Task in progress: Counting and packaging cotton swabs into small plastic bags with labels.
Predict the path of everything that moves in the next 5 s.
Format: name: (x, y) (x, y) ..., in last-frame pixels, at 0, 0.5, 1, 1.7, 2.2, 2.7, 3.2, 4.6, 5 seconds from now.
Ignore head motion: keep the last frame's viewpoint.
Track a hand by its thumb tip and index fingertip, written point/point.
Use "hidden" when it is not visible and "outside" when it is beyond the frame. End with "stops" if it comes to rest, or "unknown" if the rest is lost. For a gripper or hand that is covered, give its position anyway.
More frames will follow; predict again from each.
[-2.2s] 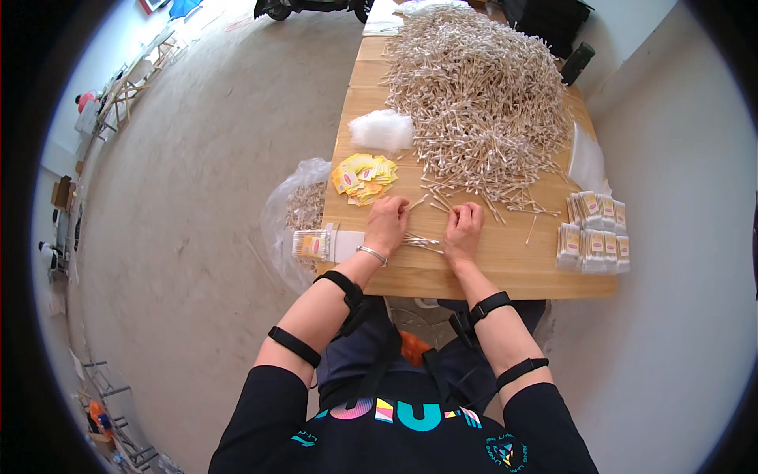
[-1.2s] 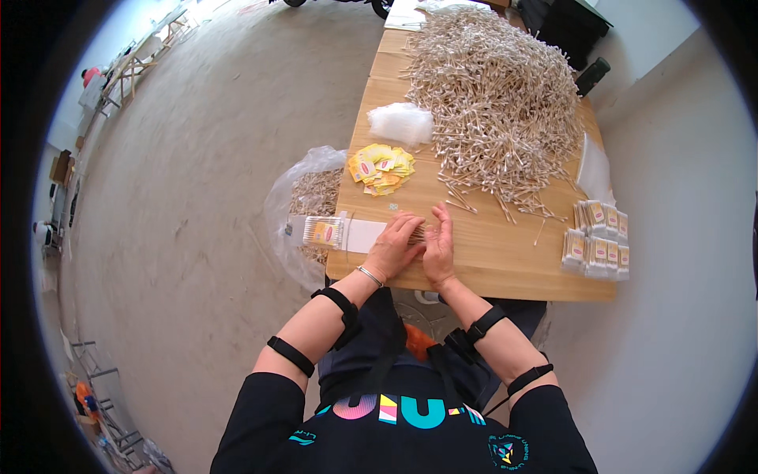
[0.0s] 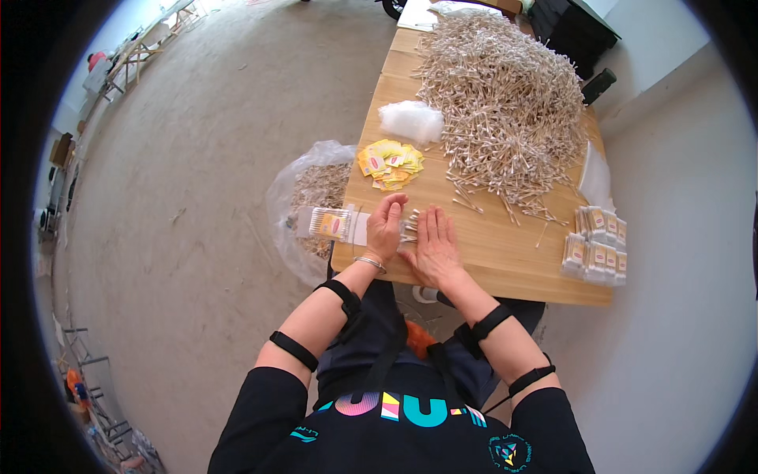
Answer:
right hand: (401, 253)/(424, 213) (401, 247)/(429, 206) (404, 237)/(425, 200) (412, 247)/(432, 203) (427, 221)/(437, 198) (420, 225)/(421, 201) (404, 233)/(419, 203) (418, 222)/(428, 197) (396, 260)/(419, 219)

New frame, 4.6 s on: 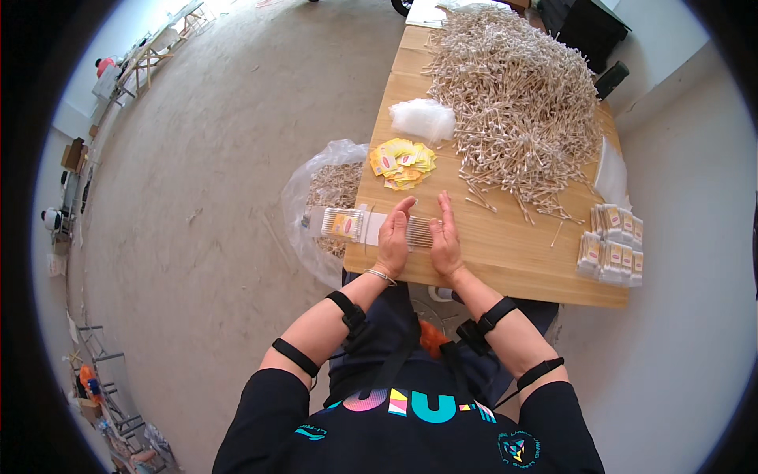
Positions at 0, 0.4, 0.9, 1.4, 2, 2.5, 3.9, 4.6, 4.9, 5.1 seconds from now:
single cotton swab: hidden hidden hidden hidden hidden hidden (480, 204) (469, 205) (423, 208) hidden
left hand: (399, 209)/(411, 199) (403, 210)/(414, 199) (413, 261)/(418, 235) (419, 272)/(421, 239) (424, 267)/(419, 232) (426, 264)/(420, 228) (417, 242)/(417, 220) (401, 215)/(406, 201) (399, 213)/(402, 198) (399, 212)/(402, 196)
right hand: (432, 221)/(442, 195) (410, 259)/(433, 218) (410, 263)/(435, 215) (415, 265)/(433, 216) (414, 264)/(433, 216) (414, 262)/(433, 216) (408, 261)/(433, 217) (472, 207)/(476, 205) (435, 208)/(436, 206) (426, 224)/(428, 212)

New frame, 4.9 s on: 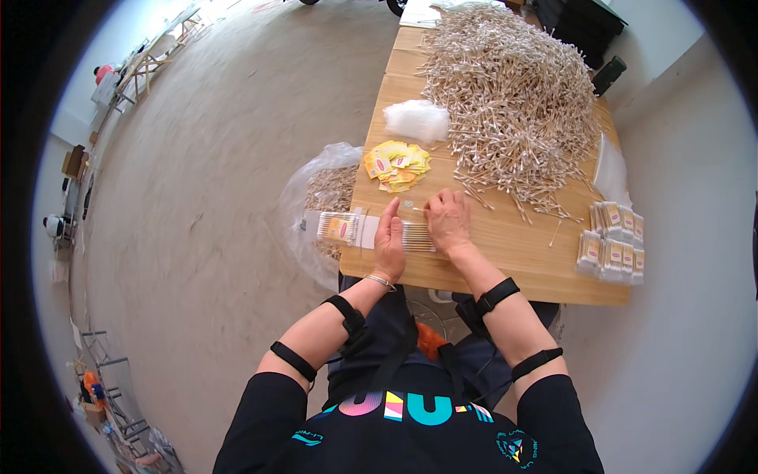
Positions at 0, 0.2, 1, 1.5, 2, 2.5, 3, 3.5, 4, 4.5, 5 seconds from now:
small bunch of cotton swabs: (416, 236) (414, 236) (409, 237) (395, 232) (389, 230) (390, 233) (377, 232) (364, 230) (358, 228) (365, 229) (352, 228)
left hand: (394, 216)/(397, 200) (394, 215)/(397, 198) (391, 213)/(400, 199) (382, 207)/(393, 194) (375, 208)/(385, 196) (384, 214)/(385, 198) (333, 215)/(328, 199) (332, 211)/(337, 199) (333, 211)/(338, 199) (332, 208)/(346, 199) (333, 210)/(348, 200)
right hand: (430, 210)/(432, 208) (422, 226)/(424, 214) (404, 261)/(426, 222) (386, 246)/(413, 213) unknown

